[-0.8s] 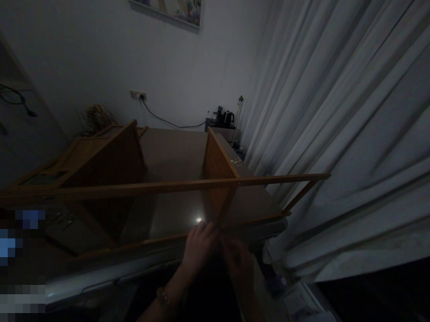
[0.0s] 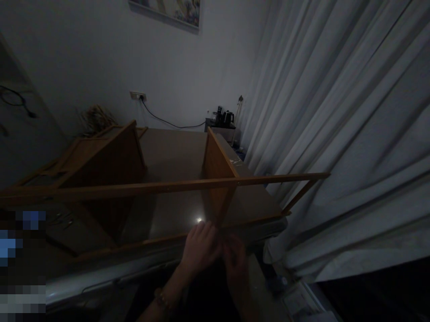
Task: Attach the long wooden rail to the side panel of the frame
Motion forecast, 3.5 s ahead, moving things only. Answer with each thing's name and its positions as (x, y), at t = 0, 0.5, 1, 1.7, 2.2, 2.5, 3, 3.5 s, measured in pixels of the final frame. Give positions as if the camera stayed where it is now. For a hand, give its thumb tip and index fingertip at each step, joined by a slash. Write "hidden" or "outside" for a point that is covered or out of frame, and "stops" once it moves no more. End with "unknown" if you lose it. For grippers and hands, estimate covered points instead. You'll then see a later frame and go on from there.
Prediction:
right hand: (228, 246)/(228, 237) (228, 244)/(226, 237) (223, 249)/(220, 246) (225, 251)/(219, 244) (230, 244)/(225, 238) (229, 247)/(228, 240) (226, 251)/(223, 252) (223, 248)/(222, 242)

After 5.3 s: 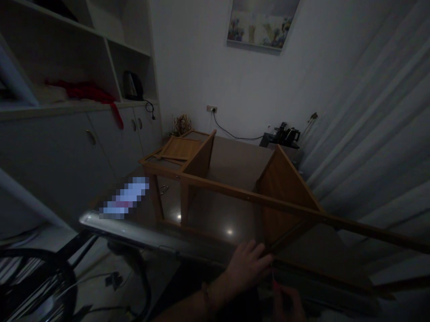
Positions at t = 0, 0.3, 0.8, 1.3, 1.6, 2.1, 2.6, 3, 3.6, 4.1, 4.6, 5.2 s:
small red-handled screwdriver: hidden (276, 291) (278, 290) (273, 290) (275, 291) (278, 286) (277, 287) (277, 286) (240, 308) (246, 298) (219, 283) (249, 292)
left hand: (273, 272)/(271, 257) (268, 266)/(271, 257) (266, 265)/(269, 256) (262, 265)/(270, 256) (263, 264)/(270, 256) (264, 263)/(270, 256) (262, 265)/(270, 260) (266, 267)/(273, 265) stops

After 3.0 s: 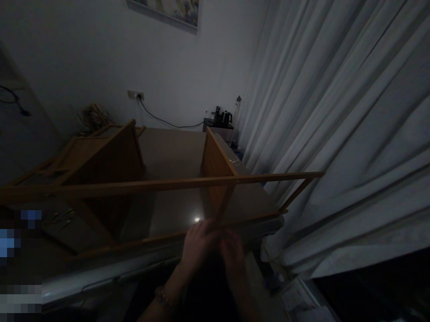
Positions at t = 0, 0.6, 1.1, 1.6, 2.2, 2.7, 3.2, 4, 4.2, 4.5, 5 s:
small red-handled screwdriver: (224, 247) (197, 284) (200, 273) (173, 277) (201, 267) (222, 251) (222, 250) (225, 256) (223, 253) (223, 251) (225, 249)
right hand: (224, 241)/(226, 233) (193, 300)/(191, 289) (181, 298)/(180, 279) (173, 302)/(166, 288) (207, 281)/(198, 267) (223, 245)/(221, 247) (224, 243)/(218, 247) (224, 253)/(216, 246) (223, 251)/(217, 246) (223, 244)/(219, 244) (227, 244)/(223, 241)

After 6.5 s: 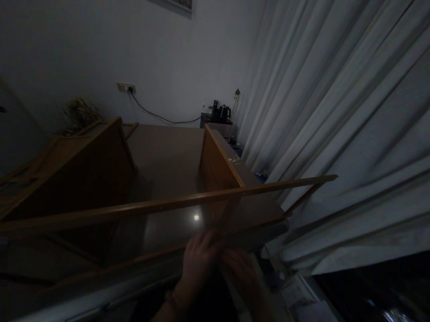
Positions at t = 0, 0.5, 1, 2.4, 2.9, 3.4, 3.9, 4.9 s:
left hand: (217, 246)/(225, 239) (216, 246)/(225, 237) (218, 248)/(225, 239) (221, 246)/(224, 238) (217, 244)/(221, 237) (216, 242)/(215, 233) (217, 245)/(225, 234) (215, 245)/(223, 243)
right hand: (228, 267)/(220, 258) (228, 255)/(225, 250) (231, 253)/(226, 251) unknown

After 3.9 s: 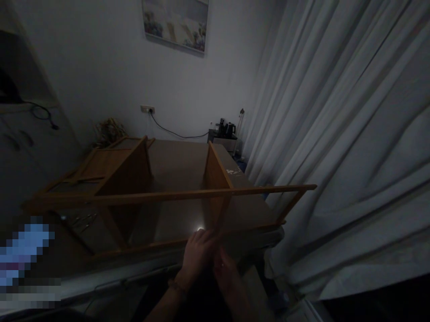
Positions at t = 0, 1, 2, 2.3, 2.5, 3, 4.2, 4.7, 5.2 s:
right hand: (219, 247)/(213, 248) (218, 254)/(219, 259) (218, 253)/(217, 256) (220, 251)/(214, 258) (222, 250)/(213, 258) (221, 251)/(217, 260) (226, 252)/(215, 258) (220, 252)/(217, 256) (223, 250)/(219, 248)

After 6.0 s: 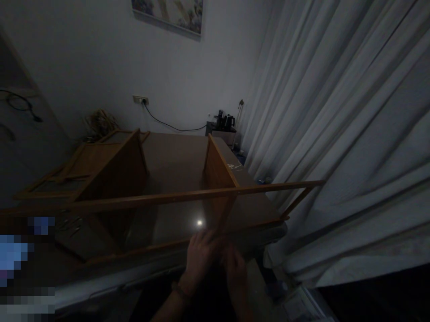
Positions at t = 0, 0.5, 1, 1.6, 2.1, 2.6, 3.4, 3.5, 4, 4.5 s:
right hand: (229, 247)/(220, 254) (223, 253)/(223, 255) (224, 250)/(215, 257) (221, 256)/(221, 252) (230, 247)/(220, 258) (222, 252)/(221, 251) (221, 253)/(221, 251) (218, 256)/(222, 252) (225, 250)/(220, 254) (225, 252)/(224, 248)

